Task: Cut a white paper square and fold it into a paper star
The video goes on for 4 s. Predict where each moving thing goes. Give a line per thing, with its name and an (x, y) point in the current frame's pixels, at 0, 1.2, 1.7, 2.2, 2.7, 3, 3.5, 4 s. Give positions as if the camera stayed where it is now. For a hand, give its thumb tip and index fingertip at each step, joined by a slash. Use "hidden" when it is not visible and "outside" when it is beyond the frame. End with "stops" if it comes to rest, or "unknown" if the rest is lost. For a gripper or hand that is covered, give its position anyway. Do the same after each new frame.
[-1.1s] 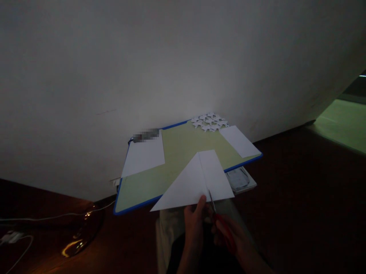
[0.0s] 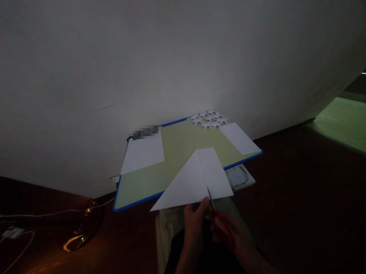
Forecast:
red-handled scissors: (216, 215) (217, 216) (216, 216) (216, 217) (215, 217) (215, 218) (223, 235) (223, 221)
left hand: (209, 197)/(209, 210) (208, 199)/(209, 210) (208, 198)/(208, 211) (207, 198)/(208, 211) (208, 198)/(207, 212) (208, 198)/(207, 212) (206, 197)/(205, 205) (205, 194)/(204, 203)
right hand: (216, 216)/(211, 224) (216, 216)/(210, 224) (215, 219)/(210, 225) (214, 220)/(210, 228) (215, 221)/(211, 228) (214, 222)/(211, 229) (223, 240)/(218, 243) (228, 223)/(220, 236)

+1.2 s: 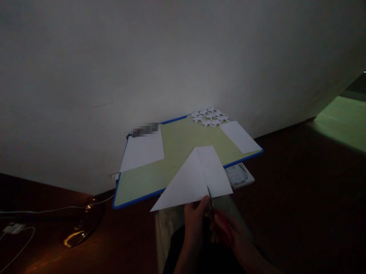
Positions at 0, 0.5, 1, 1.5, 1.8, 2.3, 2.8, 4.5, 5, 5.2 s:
folded white paper sheet: (197, 179) (196, 179) (196, 180) (196, 180) (196, 180) (195, 181) (194, 180) (195, 186) stops
red-handled scissors: (216, 214) (216, 214) (215, 214) (215, 215) (214, 216) (222, 232) (222, 219) (213, 211) stops
left hand: (208, 197)/(209, 208) (207, 196)/(208, 209) (207, 196)/(207, 209) (208, 196)/(207, 209) (207, 196)/(206, 210) (206, 195)/(205, 203) (205, 192)/(203, 201) (206, 200)/(206, 214) unknown
right hand: (215, 214)/(209, 222) (215, 217)/(209, 223) (214, 218)/(210, 226) (215, 219)/(210, 226) (213, 220)/(211, 227) (223, 237)/(217, 240) (227, 221)/(220, 233) (212, 210)/(208, 219) (213, 208)/(207, 218) (215, 207)/(209, 217)

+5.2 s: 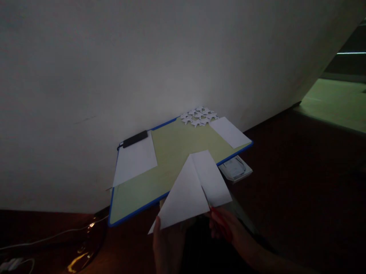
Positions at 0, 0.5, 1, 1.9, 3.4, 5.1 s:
folded white paper sheet: (194, 191) (195, 195) (197, 194) (194, 196) (193, 196) (193, 205)
red-handled scissors: (214, 212) (222, 207) (223, 208) (222, 208) (221, 210) (217, 206)
left hand: (157, 215)/(171, 209) (174, 208)/(177, 202) (192, 199)/(192, 199) (191, 199)/(190, 199) (190, 199)/(189, 200) (191, 207)/(190, 205)
right hand: (212, 210)/(209, 220) (221, 208)/(217, 215) (222, 208)/(217, 214) (220, 209)/(217, 218) (220, 212)/(218, 221) (216, 207)/(217, 218)

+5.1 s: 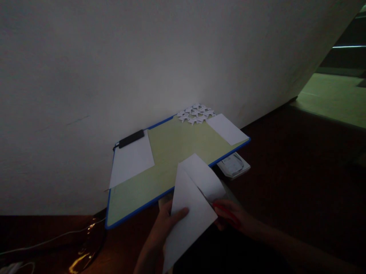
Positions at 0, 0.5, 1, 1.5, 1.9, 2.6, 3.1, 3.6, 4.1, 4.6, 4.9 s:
folded white paper sheet: (190, 205) (190, 209) (188, 209) (188, 213) (189, 211) (189, 212) (190, 212) (190, 213) stops
red-handled scissors: (215, 206) (213, 208) (211, 211) (211, 214) stops
left hand: (188, 208)/(188, 205) (185, 205)/(186, 203) (186, 207)/(185, 205) (186, 204)/(185, 201) (186, 204)/(183, 194) stops
right hand: (214, 208)/(215, 218) (211, 211)/(211, 220) (209, 213)/(207, 220) (209, 217)/(208, 223) (209, 216)/(208, 223) (209, 217)/(207, 224) (209, 217)/(207, 223) (208, 218)/(207, 223) (208, 219)/(206, 225) (208, 219)/(206, 226) (208, 219)/(207, 228)

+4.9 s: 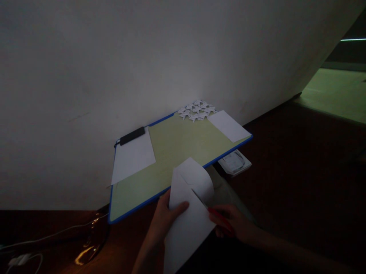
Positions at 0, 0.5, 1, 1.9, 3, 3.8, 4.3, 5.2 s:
folded white paper sheet: (189, 210) (189, 210) (188, 211) (186, 212) (190, 215) stops
left hand: (188, 202)/(182, 190) (188, 202)/(183, 191) (188, 201)/(182, 191) (185, 201)/(179, 190) (189, 204)/(183, 191) (187, 198)/(184, 189) (187, 196)/(188, 201) (188, 197)/(187, 200)
right hand: (208, 215)/(207, 224) (208, 215)/(207, 223) (207, 215)/(207, 221) (212, 224)/(215, 225) unknown

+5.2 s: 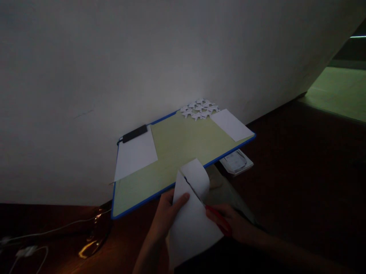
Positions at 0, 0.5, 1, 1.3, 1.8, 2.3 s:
folded white paper sheet: (192, 213) (187, 207) (157, 169) (149, 155) (146, 156) (147, 157)
red-handled scissors: (209, 209) (204, 205) (174, 160) (162, 145) (160, 147) (161, 149)
left hand: (189, 194)/(189, 198) (184, 188)/(183, 191) (160, 147)/(162, 148) (150, 135)/(153, 137) (149, 138)/(152, 139) (149, 138)/(152, 139)
right hand: (206, 211)/(203, 225) (200, 206)/(195, 219) (166, 156)/(168, 170) (154, 142)/(161, 155) (153, 146)/(157, 154) (154, 147)/(159, 156)

